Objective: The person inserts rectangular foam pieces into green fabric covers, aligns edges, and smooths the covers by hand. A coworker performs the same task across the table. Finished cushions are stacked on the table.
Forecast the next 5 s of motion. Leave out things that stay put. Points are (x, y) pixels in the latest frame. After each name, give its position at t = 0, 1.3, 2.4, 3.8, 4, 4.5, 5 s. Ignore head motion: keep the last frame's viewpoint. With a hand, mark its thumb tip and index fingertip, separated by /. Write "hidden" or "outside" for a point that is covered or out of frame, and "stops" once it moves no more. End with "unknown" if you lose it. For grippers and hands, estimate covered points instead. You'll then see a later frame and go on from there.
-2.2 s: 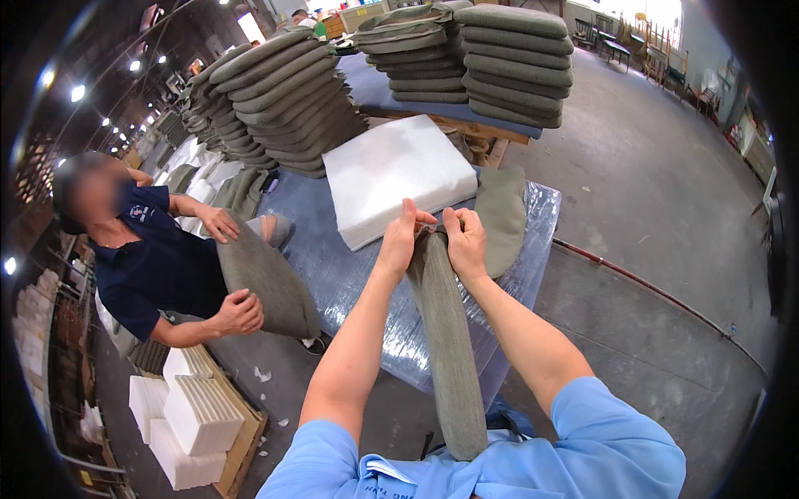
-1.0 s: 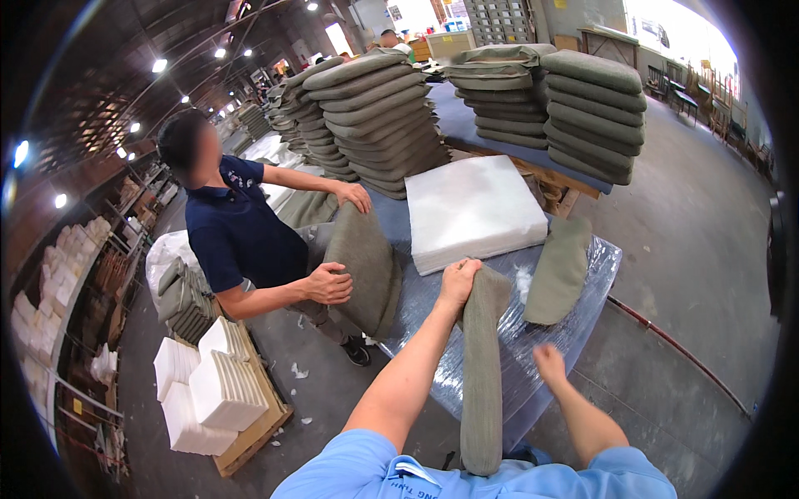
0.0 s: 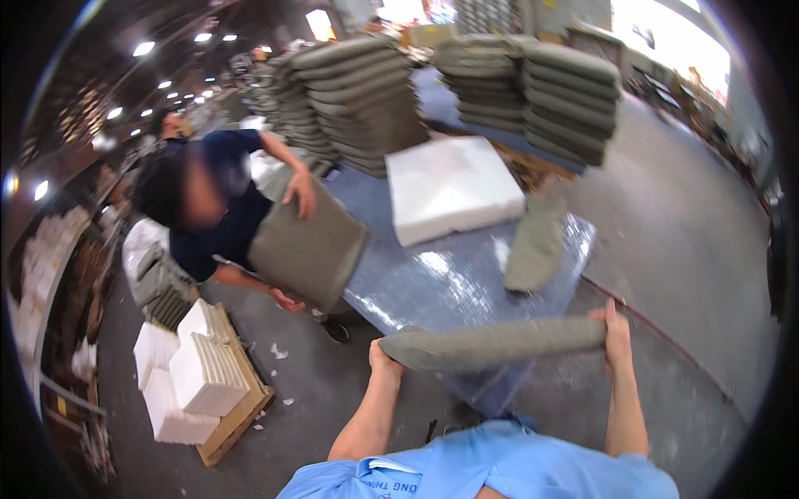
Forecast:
green fabric-covered cushion: (493, 344) (484, 362) (483, 413) (484, 428) (485, 423) (477, 411) (475, 407)
left hand: (383, 331)/(394, 324) (371, 329)/(386, 321) (407, 411)/(399, 393) (507, 368)/(497, 364) (507, 361)/(497, 362) (510, 350)/(500, 354) (491, 362)/(479, 360)
right hand: (608, 303)/(590, 321) (587, 348)/(566, 345) (541, 422)/(556, 411) (515, 363)/(521, 364) (515, 361)/(520, 363) (520, 353)/(523, 358) (514, 362)/(521, 365)

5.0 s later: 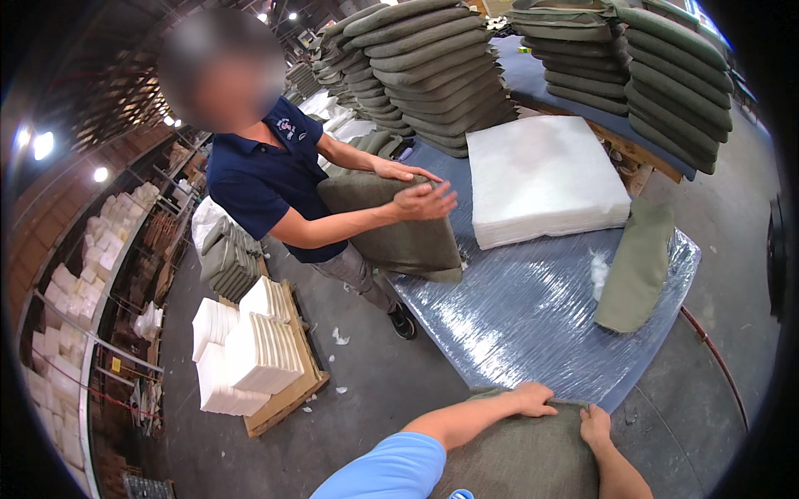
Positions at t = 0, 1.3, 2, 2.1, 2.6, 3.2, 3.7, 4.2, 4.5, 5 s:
green fabric-covered cushion: (524, 455) (516, 450) (511, 445) (509, 447) (506, 452) (511, 477) (521, 484) stops
left hand: (557, 410)/(544, 402) (530, 387)/(514, 391) (471, 424)/(452, 413) (469, 421)/(451, 420) (473, 404)/(460, 416) (500, 421)/(500, 400) (565, 406)/(561, 401) (571, 406)/(556, 406) stops
right hand: (581, 411)/(587, 414) (583, 405)/(589, 410) (582, 404)/(587, 409) (582, 404)/(587, 409) (581, 408)/(586, 412) (577, 408)/(581, 412) (577, 408)/(581, 412) (579, 408)/(583, 409) (596, 426)/(614, 414) (587, 439)/(580, 450)

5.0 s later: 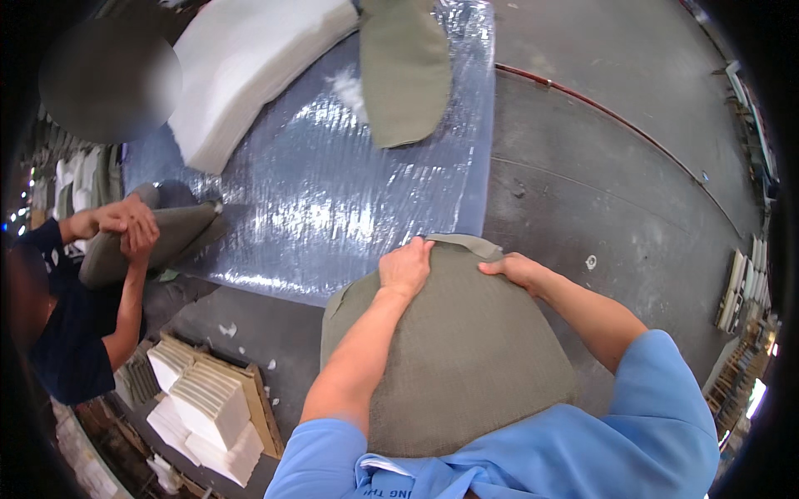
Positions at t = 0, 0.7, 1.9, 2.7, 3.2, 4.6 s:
green fabric-covered cushion: (456, 347) (426, 358) (451, 352) (444, 347) (443, 346) (425, 312)
left hand: (430, 243)/(416, 253) (356, 283)/(351, 279) (361, 303)/(356, 303) (355, 268)/(351, 275) (343, 342)/(325, 337) (333, 318)/(355, 314)
right hand: (477, 265)/(482, 273) (387, 286)/(385, 259) (464, 241)/(460, 232) (445, 222)/(453, 218) (482, 257)/(492, 216) (476, 220)/(483, 221)

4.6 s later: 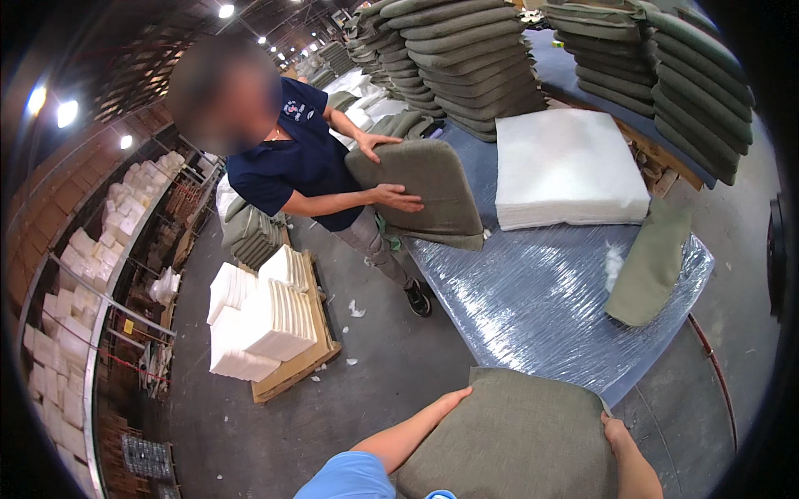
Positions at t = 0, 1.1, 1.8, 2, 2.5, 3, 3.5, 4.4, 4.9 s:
green fabric-covered cushion: (518, 439) (528, 431) (567, 410) (563, 417) (506, 418) (494, 422) (518, 435) (514, 431) (529, 424)
left hand: (475, 385)/(484, 398) (411, 390)/(446, 398) (447, 371)/(479, 372) (465, 374)/(496, 376) (447, 390)/(450, 364) (435, 385)/(431, 361) (448, 384)/(453, 374) (465, 386)/(473, 375) (471, 379)/(480, 377)
right hand: (599, 411)/(599, 418) (664, 419)/(620, 441) (656, 387)/(629, 399) (642, 403)/(625, 418) (466, 356)/(447, 352) (443, 365)/(434, 358) (447, 370)/(442, 366) (434, 379)/(450, 419) (447, 370)/(462, 405)

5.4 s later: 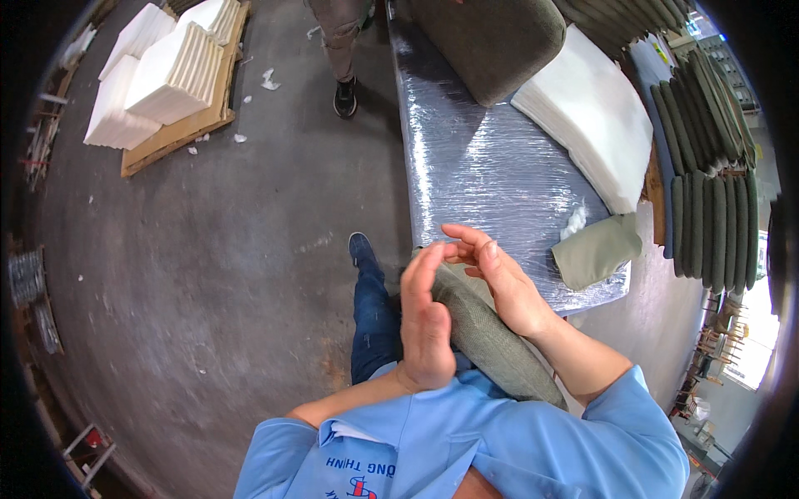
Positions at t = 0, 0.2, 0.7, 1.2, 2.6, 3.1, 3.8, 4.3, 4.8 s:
green fabric-covered cushion: (493, 341) (497, 357) (488, 357) (473, 342) (475, 337) (479, 323) (480, 334) (472, 359) (491, 361)
left hand: (432, 296)/(434, 244) (446, 290)/(428, 234) (428, 253)/(408, 218) (407, 225)/(395, 213) (398, 232)/(398, 212) (396, 235)/(384, 226) (397, 267)/(400, 261) (391, 269)/(414, 272) (413, 268)/(427, 268)
right hand: (484, 236)/(444, 232) (464, 249)/(435, 229) (424, 242)/(415, 219) (414, 235)/(408, 223) unknown

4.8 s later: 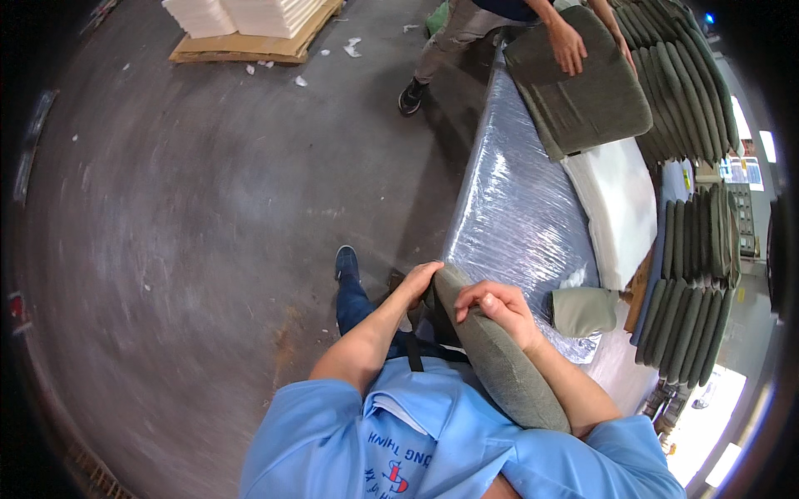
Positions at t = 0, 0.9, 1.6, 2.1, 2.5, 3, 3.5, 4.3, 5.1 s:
green fabric-covered cushion: (499, 359) (493, 341) (484, 334) (482, 349) (472, 355) (476, 362) (467, 366) (449, 369) (452, 361)
left hand: (442, 258)/(449, 266) (421, 276)/(428, 273) (409, 286)/(413, 284) (411, 281)/(418, 287) (409, 285)/(414, 294) (403, 293)/(407, 300) (399, 301)/(403, 307) (403, 347)/(428, 336) (402, 312)/(420, 306)
right hand: (481, 297)/(460, 306) (421, 274)/(427, 266) (409, 272)/(418, 271) (402, 271)/(416, 274) (406, 272)/(413, 274) (400, 286)/(410, 286) (395, 290)/(404, 291) (393, 278)/(401, 280) (388, 278)/(395, 277)

